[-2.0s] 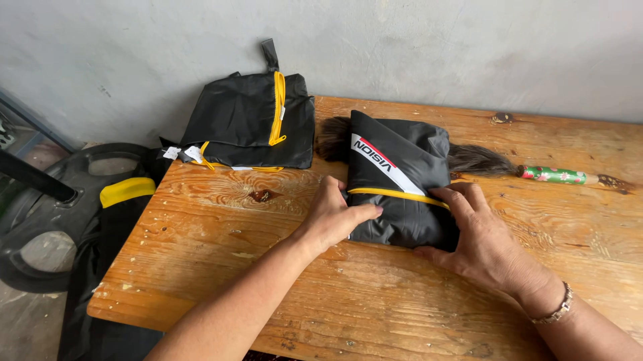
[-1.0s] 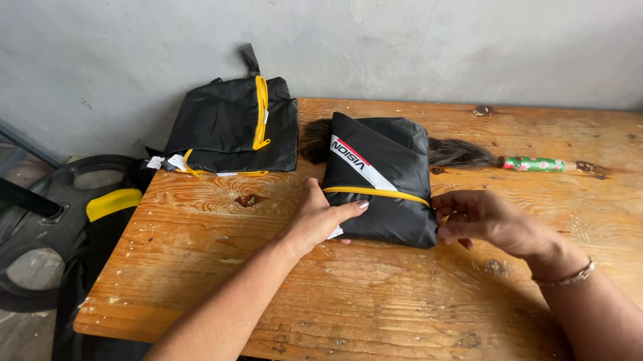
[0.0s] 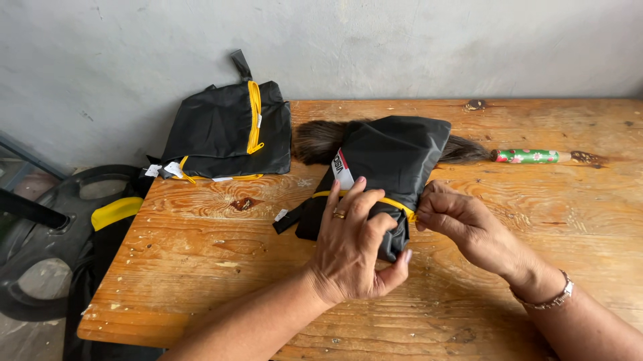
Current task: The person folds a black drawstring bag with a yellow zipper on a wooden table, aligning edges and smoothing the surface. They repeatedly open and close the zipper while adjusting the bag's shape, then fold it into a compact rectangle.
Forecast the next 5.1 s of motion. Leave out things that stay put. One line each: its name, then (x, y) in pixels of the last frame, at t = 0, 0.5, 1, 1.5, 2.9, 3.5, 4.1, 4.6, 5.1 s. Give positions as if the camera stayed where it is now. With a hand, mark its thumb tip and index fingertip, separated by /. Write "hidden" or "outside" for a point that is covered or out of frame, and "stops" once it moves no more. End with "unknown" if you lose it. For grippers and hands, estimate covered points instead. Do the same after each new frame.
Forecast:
black VISION pouch with yellow zipper: (380, 183) (384, 180) (387, 169) (385, 175) (373, 183) (372, 178) (376, 178) (383, 176) (395, 193)
left hand: (407, 253)/(390, 224) (388, 242)/(379, 219) (362, 232)/(371, 214) (383, 223)/(379, 213) (382, 255)/(353, 187) (373, 244)/(347, 198) (341, 243)/(322, 186) (360, 212)/(345, 190) (367, 237)/(360, 219)
right hand: (419, 214)/(424, 232) (417, 220)/(417, 237) (403, 232)/(402, 244) (412, 222)/(411, 236) (407, 240)/(404, 187) (406, 242)/(406, 212) (415, 251)/(421, 203) (402, 246)/(418, 187) (390, 283)/(387, 198)

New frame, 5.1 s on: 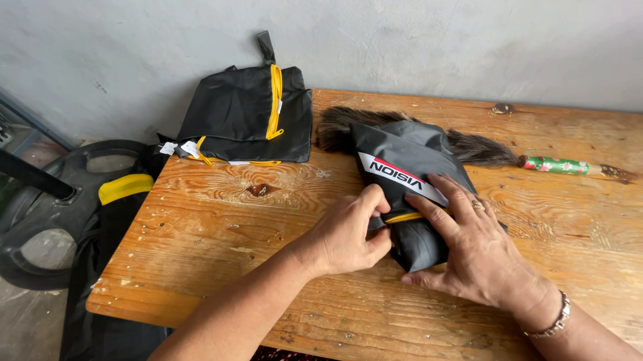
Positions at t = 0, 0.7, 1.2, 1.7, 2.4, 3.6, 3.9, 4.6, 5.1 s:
black VISION pouch with yellow zipper: (420, 191) (413, 179) (410, 182) (412, 186) (414, 185) (392, 182) (383, 184) (377, 185) (386, 187)
left hand: (387, 233)/(382, 214) (384, 221)/(373, 220) (391, 227)/(377, 227) (376, 230)/(370, 224) (395, 254)/(374, 232) (444, 255)/(412, 200) (436, 257)/(423, 195) (409, 237)/(388, 196) (404, 256)/(425, 194)
right hand: (406, 282)/(412, 195) (413, 257)/(422, 200) (416, 244)/(429, 202) (408, 250)/(413, 231) (403, 243)/(400, 228) (449, 225)/(442, 214) (437, 230)/(442, 239) (431, 249)/(443, 258) (437, 248)/(442, 254)

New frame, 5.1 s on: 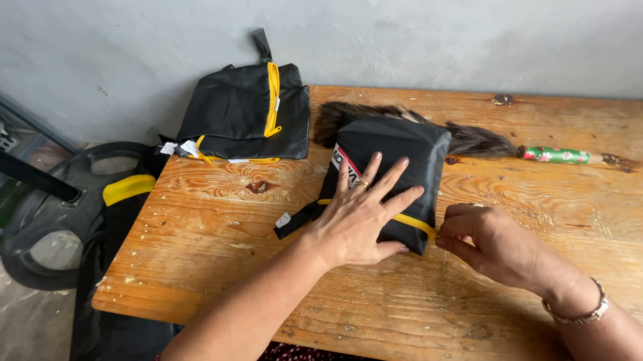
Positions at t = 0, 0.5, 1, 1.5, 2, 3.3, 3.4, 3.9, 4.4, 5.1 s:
black VISION pouch with yellow zipper: (384, 183) (387, 184) (400, 185) (397, 179) (414, 189) (405, 199) (405, 198) (407, 199) (399, 194) (400, 222)
left hand: (403, 252)/(422, 189) (419, 236)/(401, 186) (397, 251)/(396, 187) (364, 240)/(349, 176) (378, 236)/(373, 194) (371, 283)/(347, 279) (375, 275)/(352, 270) (432, 230)/(435, 182) (419, 243)/(427, 196) (430, 227)/(415, 182)
right hand: (436, 243)/(440, 249) (448, 256)/(464, 268) (432, 254)/(458, 178) (430, 230)/(425, 180) (401, 259)/(405, 191) (424, 250)/(419, 205) (420, 261)/(415, 205) (446, 245)/(436, 177) (450, 239)/(430, 189) (449, 257)/(431, 184)

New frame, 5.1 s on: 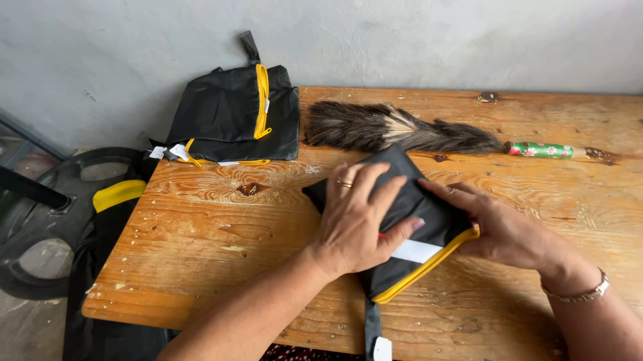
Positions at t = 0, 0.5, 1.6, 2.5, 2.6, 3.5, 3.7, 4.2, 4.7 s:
black VISION pouch with yellow zipper: (390, 219) (381, 220) (373, 220) (370, 227) (367, 227) (363, 229) (364, 229) (364, 226) (364, 220)
left hand: (418, 223)/(403, 179) (418, 239)/(422, 191) (421, 244)/(429, 194) (418, 243)/(433, 205) (420, 241)/(432, 207) (428, 206)/(413, 199) (435, 203)/(420, 196) (427, 193)/(413, 192) (431, 179)/(415, 184)
right hand: (440, 251)/(420, 180) (440, 237)/(418, 179) (457, 227)/(427, 206) (452, 225)/(423, 199) (446, 223)/(420, 195) (437, 206)/(435, 190) (437, 198)/(438, 184) (438, 200)/(430, 184) (400, 214)/(405, 200)

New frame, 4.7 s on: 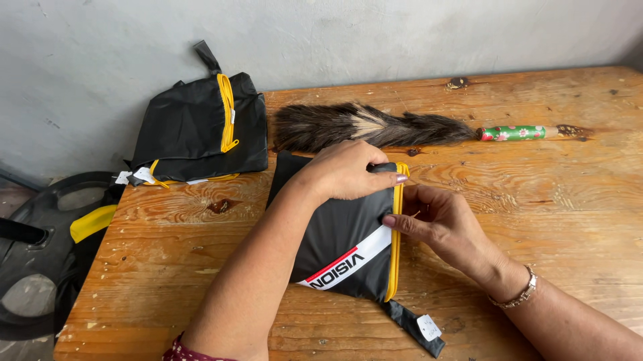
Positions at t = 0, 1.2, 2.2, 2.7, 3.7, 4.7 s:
black VISION pouch with yellow zipper: (337, 227) (336, 232) (344, 242) (330, 223) (313, 209) (376, 256)
left hand: (399, 179)/(386, 183) (394, 175)/(391, 176) (405, 181)/(401, 184) (372, 147)/(371, 150) (331, 132)/(316, 155) (392, 235)/(380, 182)
right hand: (371, 218)/(376, 202) (393, 212)/(382, 193) (421, 179)/(418, 175) (404, 205)/(396, 204) (400, 219)/(391, 190) (379, 247)/(381, 188)

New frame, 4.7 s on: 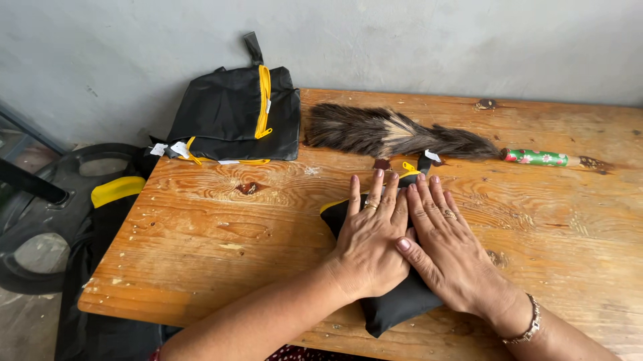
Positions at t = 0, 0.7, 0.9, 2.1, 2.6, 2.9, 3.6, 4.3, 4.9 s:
black VISION pouch with yellow zipper: (398, 253) (398, 255) (398, 255) (410, 245) (424, 196) (429, 199) (413, 215) (400, 221) (398, 224)
left hand: (416, 235)/(410, 185) (411, 238)/(402, 190) (413, 239)/(403, 191) (365, 192)/(322, 176) (389, 200)/(358, 158) (396, 228)/(376, 159) (373, 169)/(371, 178) (402, 225)/(395, 182) (400, 226)/(392, 184)
right hand: (403, 245)/(411, 189) (395, 247)/(405, 194) (394, 247)/(404, 194) (431, 201)/(450, 179) (460, 218)/(467, 178) (453, 232)/(447, 182) (389, 271)/(385, 219) (400, 244)/(409, 190) (397, 247)/(407, 193)

